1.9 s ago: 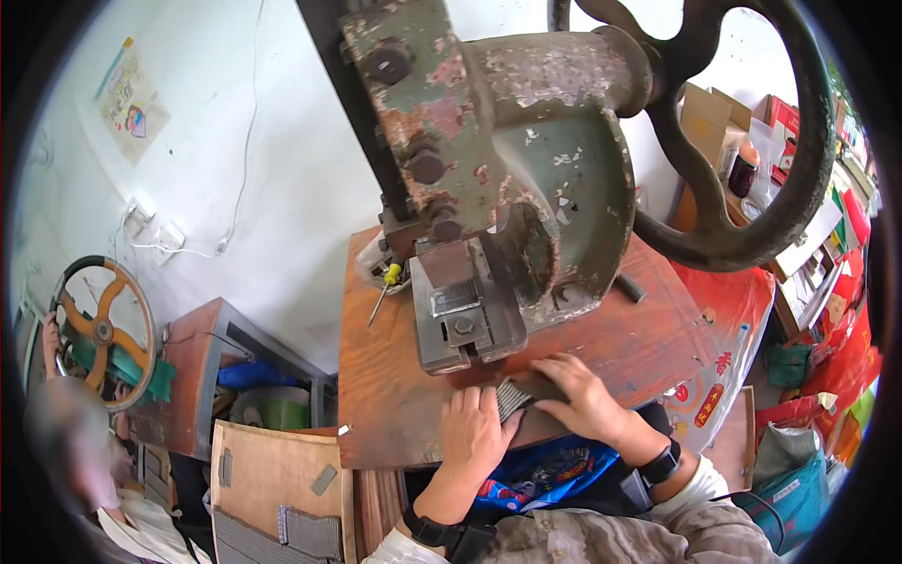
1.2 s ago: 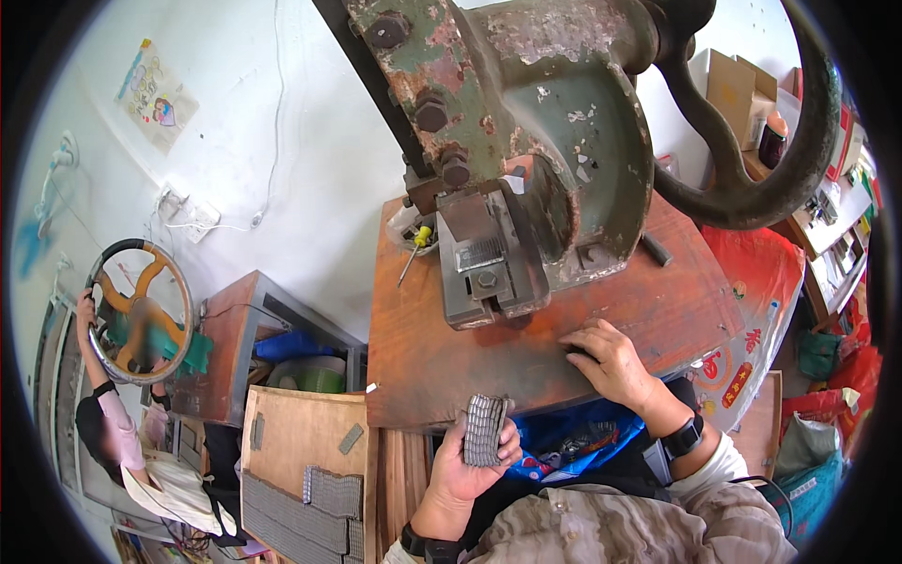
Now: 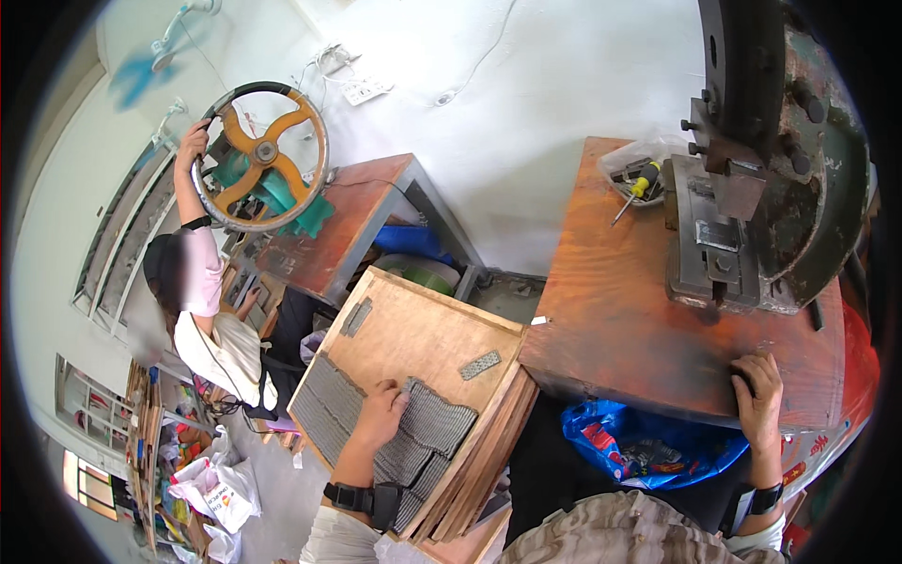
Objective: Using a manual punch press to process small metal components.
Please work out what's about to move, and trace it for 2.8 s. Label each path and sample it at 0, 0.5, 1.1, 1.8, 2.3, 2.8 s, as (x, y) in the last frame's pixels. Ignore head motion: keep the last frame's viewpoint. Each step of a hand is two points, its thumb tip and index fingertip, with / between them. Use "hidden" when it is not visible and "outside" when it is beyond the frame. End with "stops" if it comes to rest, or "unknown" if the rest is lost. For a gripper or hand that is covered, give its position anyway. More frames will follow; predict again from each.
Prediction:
stack of small metal strips: (414, 398) (408, 400) (398, 379) (593, 299) (710, 235) (716, 230)
left hand: (403, 393)/(395, 386) (412, 414)/(405, 387) (403, 391)/(390, 368) (718, 223)/(695, 205) (676, 220)/(683, 195) (684, 228)/(692, 196)
right hand: (738, 380)/(740, 367) (739, 380)/(741, 367) (732, 382)/(736, 367) (717, 387)/(722, 371) (729, 381)/(734, 364) (705, 245)/(732, 201)

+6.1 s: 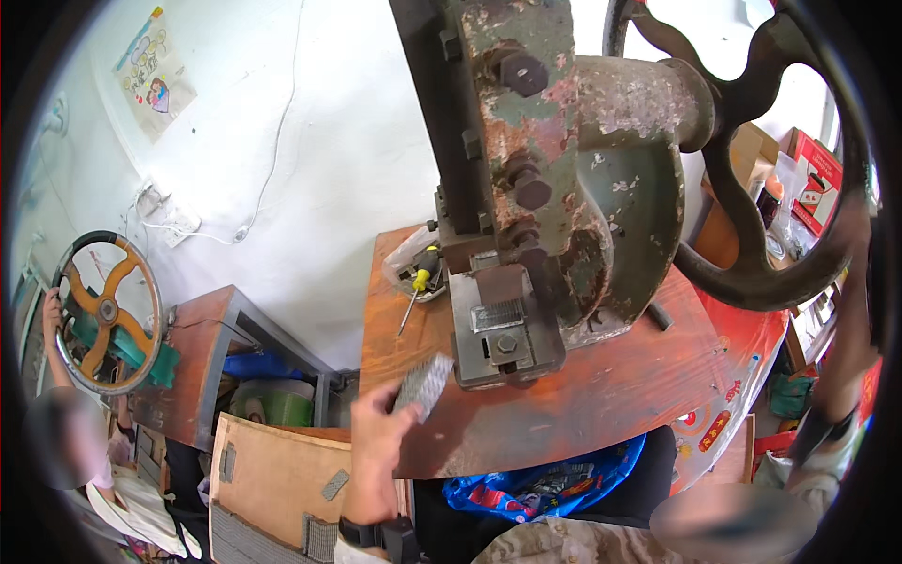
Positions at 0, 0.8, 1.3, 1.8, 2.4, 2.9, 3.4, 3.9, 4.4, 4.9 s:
stack of small metal strips: (424, 385) (525, 419) (535, 415) (546, 485) hidden hidden hidden hidden hidden hidden
stack of small metal strips: (317, 539) (317, 539) (317, 539) (317, 539) (317, 539) (312, 533) (304, 528) (335, 478) (437, 392) (526, 304)
dark press handwheel with red grip: (738, 110) (766, 115) stops
left hand: (434, 399)/(426, 379) (519, 443)/(505, 404) (532, 430)/(518, 400) (544, 481)/(541, 475) (321, 531)/(300, 518) (331, 532)/(317, 512) (326, 531)/(308, 510) (346, 463)/(339, 439) (517, 293)/(490, 283) (482, 296)/(487, 272)
right hand: (783, 334)/(788, 307) (551, 437)/(543, 391) (568, 436)/(571, 395) (581, 429)/(582, 403) (592, 421)/(591, 404) unknown

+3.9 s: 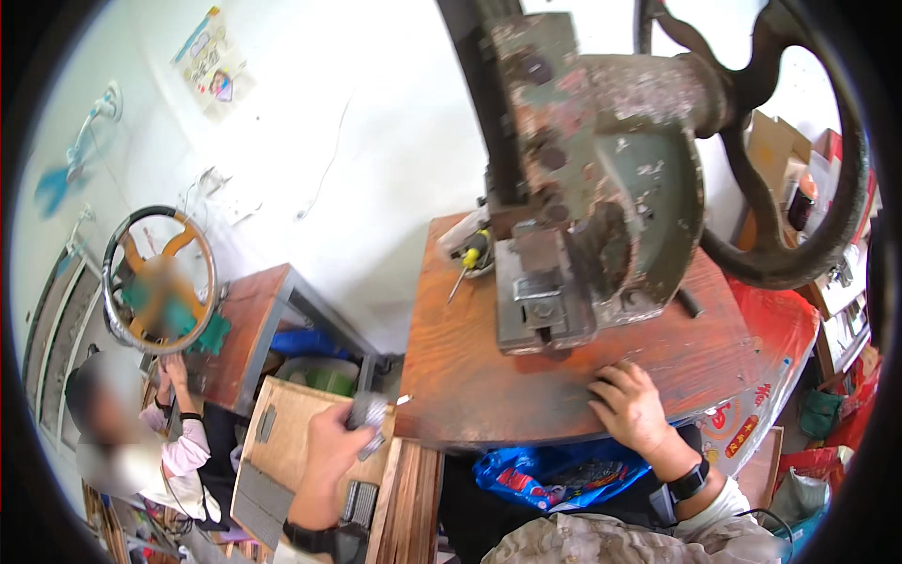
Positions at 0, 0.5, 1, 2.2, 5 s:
stack of small metal strips: (368, 420) (464, 348) (544, 281) stops
left hand: (378, 426)/(373, 406) (541, 276)/(518, 268) (510, 279)/(515, 258) (524, 287)/(529, 257) (545, 299)/(520, 267)
right hand: (597, 404)/(599, 386) (593, 406)/(596, 387) (593, 371)/(598, 348) (550, 298)/(566, 253) unknown

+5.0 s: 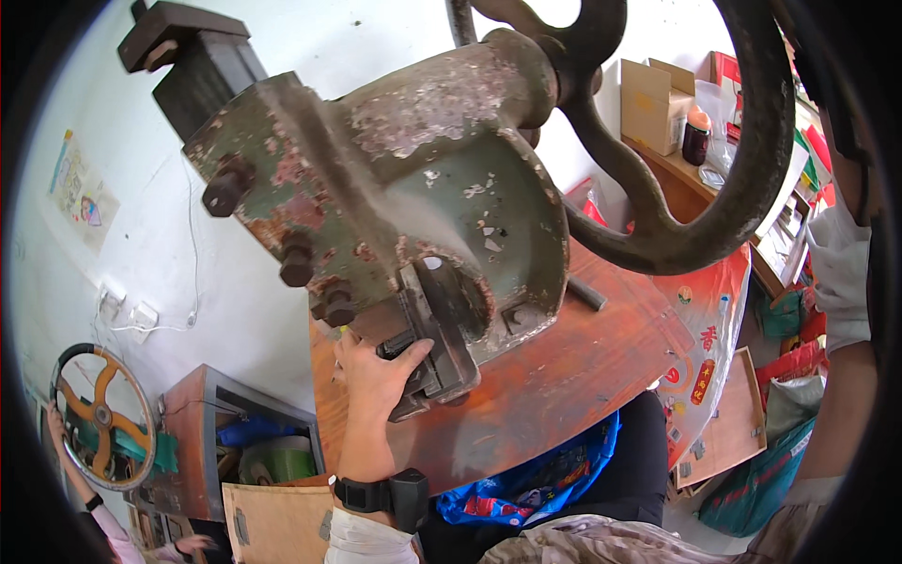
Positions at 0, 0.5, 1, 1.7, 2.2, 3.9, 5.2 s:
stack of small metal strips: (396, 345) (412, 348) (403, 360) (396, 346) (382, 339) (454, 446) hidden
dark press handwheel with red grip: (595, 59) (609, 77) (590, 59) (586, 70) (609, 60) stops
left hand: (426, 349)/(394, 321) (432, 377)/(399, 330) (429, 374)/(397, 333) (424, 351)/(388, 317) (403, 332)/(384, 315) (471, 458)/(411, 419) (484, 503)/(465, 491)
right hand: outside (744, 119)/(737, 80) (681, 224)/(701, 204) (705, 167)/(721, 143) outside (483, 473)/(448, 440) (520, 424)/(511, 403)

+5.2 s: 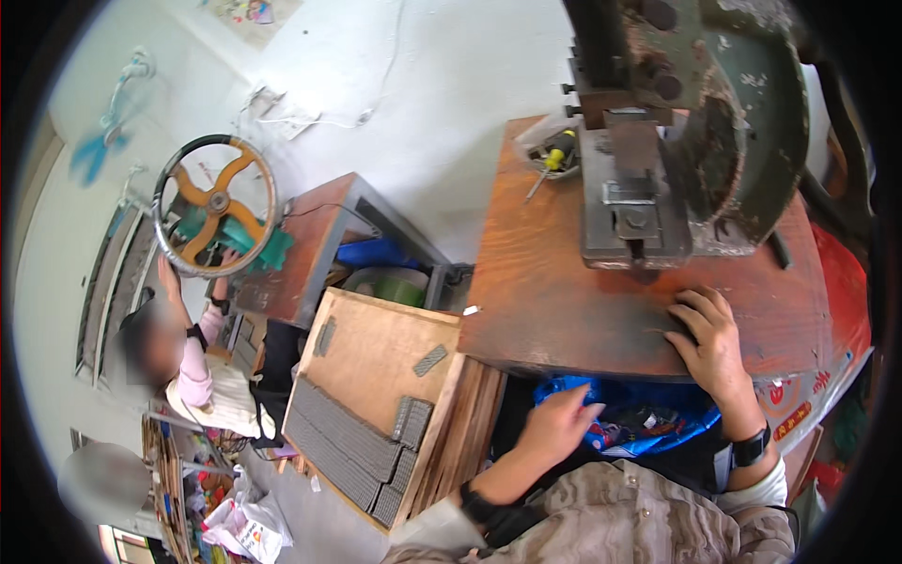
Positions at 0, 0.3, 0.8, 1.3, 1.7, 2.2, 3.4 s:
stack of small metal strips: (407, 420) (407, 420) (393, 416) (390, 415) (390, 381) hidden (619, 198)
left hand: (588, 409)/(576, 388) (403, 423)/(381, 414) (416, 436)/(400, 414) (408, 429)/(397, 411) (403, 395)/(395, 376) (612, 197)/(593, 184) (585, 191)/(595, 168)
right hand: (673, 338)/(678, 310) (673, 340)/(675, 311) (676, 337)/(678, 310) (673, 336)/(675, 309) (662, 342)/(668, 314) (657, 342)/(662, 312) (654, 255)/(666, 225)

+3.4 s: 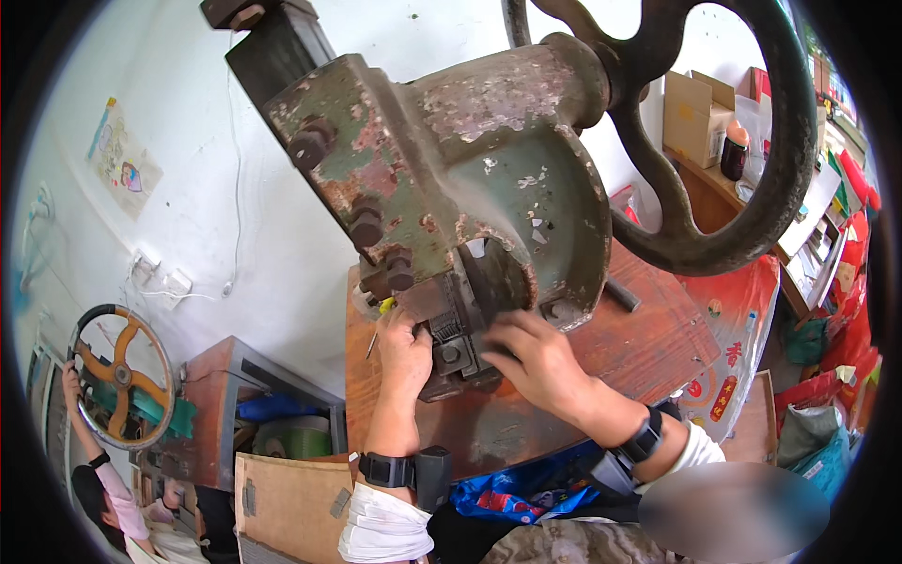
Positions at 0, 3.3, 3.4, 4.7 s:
stack of small metal strips: (445, 330) (399, 440) (419, 439) (437, 447)
left hand: (423, 326)/(426, 305) (422, 442)/(402, 425) (431, 452)/(411, 435) (408, 445)/(442, 429)
right hand: (487, 369)/(489, 342) (662, 382)/(666, 341) (628, 415)/(628, 387) (528, 428)/(526, 396)

